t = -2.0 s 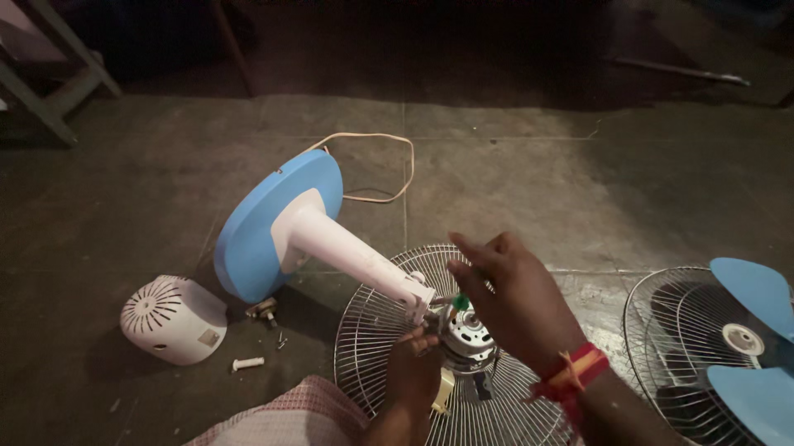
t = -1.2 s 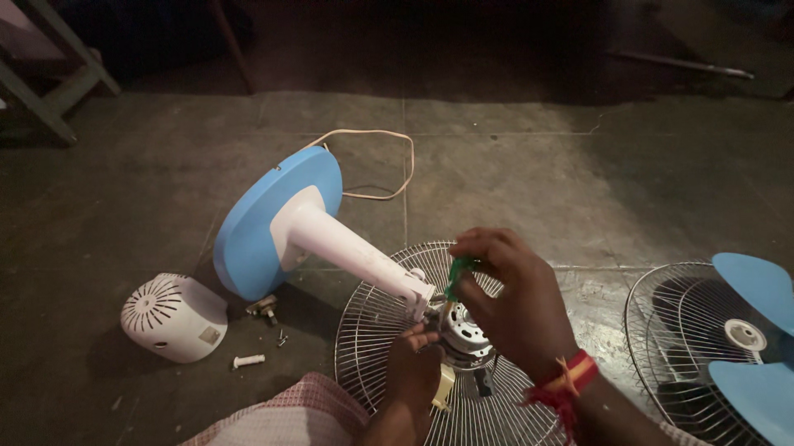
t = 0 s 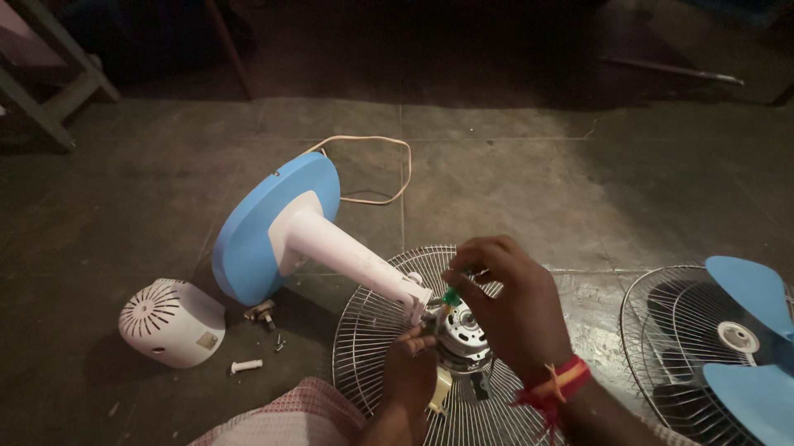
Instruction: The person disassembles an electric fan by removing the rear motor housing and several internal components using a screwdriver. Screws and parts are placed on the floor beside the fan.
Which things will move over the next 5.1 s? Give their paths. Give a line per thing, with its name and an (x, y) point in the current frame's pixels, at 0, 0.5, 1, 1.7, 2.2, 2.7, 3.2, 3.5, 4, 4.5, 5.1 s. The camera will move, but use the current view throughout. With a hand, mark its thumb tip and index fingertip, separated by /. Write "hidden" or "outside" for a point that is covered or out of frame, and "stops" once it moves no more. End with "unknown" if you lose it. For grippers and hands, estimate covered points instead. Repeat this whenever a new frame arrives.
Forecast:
green-handled screwdriver: (450, 297) (460, 286) (492, 302) (525, 319) (524, 315) (520, 314) (523, 317) (498, 343) (581, 272) (595, 270) (609, 267)
long dark screw: hidden hidden hidden hidden hidden (428, 301) (436, 314) (448, 319) hidden hidden (614, 325)
left hand: (433, 357)/(435, 337) (437, 354)/(438, 339) (442, 349)/(439, 342) (446, 342)/(444, 321) (448, 338)/(444, 332) (448, 324)/(443, 323) (427, 305)/(438, 310) (446, 319)/(458, 315) (437, 318)/(445, 322) (427, 314)/(432, 317) (462, 327)/(450, 309)
right hand: (448, 282)/(456, 258) (464, 273)/(470, 252) (545, 296)/(526, 285) (488, 329)/(503, 310) (488, 325)/(504, 315) (488, 323)/(505, 314) (486, 328)/(496, 303) (467, 345)/(466, 328) (557, 266)/(554, 261) (588, 327)/(598, 325) (582, 262)/(579, 262)

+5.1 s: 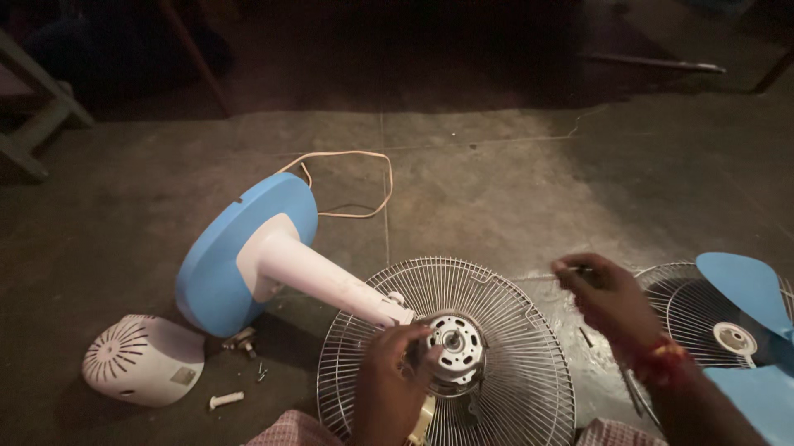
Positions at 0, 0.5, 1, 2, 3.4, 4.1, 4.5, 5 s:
green-handled screwdriver: (588, 278) (509, 335) (501, 335) (497, 378) hidden hidden hidden (622, 342)
table fan with blue base, motor and wire grille: (385, 311) (385, 311) (383, 316) (369, 297) (324, 275) (360, 288) (376, 297) (369, 294)
left hand: (435, 353)/(424, 333) (439, 366)/(418, 340) (445, 388)/(407, 341) (436, 365)/(416, 336) (401, 313)/(368, 292) (440, 343)/(398, 304) (459, 366)/(415, 316) (450, 371)/(407, 317)
right hand: (559, 274)/(558, 272) (482, 333)/(487, 325) (483, 335)/(479, 341) (479, 340)/(460, 326) (546, 364)/(547, 363) (589, 338)/(597, 339) (580, 332)/(589, 325) (643, 279)/(618, 273)

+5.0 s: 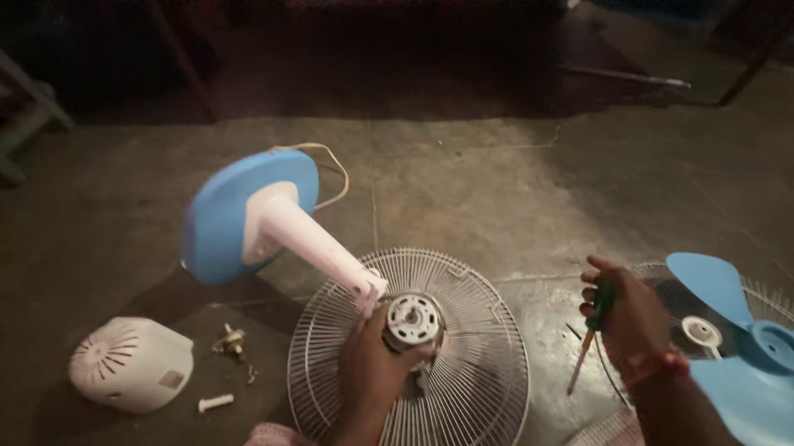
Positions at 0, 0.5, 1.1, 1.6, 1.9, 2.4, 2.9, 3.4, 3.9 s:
green-handled screwdriver: (592, 327) (508, 323) (480, 314) hidden hidden hidden hidden (459, 345) (462, 380)
table fan with blue base, motor and wire grille: (361, 282) (363, 294) (366, 293) (375, 294) (388, 278) (420, 267) stops
small metal bracket: (421, 382) (421, 382) (421, 382) (421, 382) (421, 382) (412, 376) (404, 370) (397, 365) (397, 341)
left hand: (435, 353)/(396, 305) (419, 374)/(395, 318) (405, 353)/(349, 349) (362, 351)/(334, 383) (378, 348)/(343, 359) (360, 296)/(344, 314) (364, 305)/(337, 288) (397, 378)/(379, 354) (399, 354)/(392, 347)
right hand: (609, 268)/(589, 265) (559, 282)/(536, 304) (449, 308)/(447, 312) (484, 314)/(510, 307) (495, 319)/(517, 333) (487, 372)/(526, 394) (493, 381)/(532, 408) (428, 344)/(432, 354) (425, 326)/(415, 330)

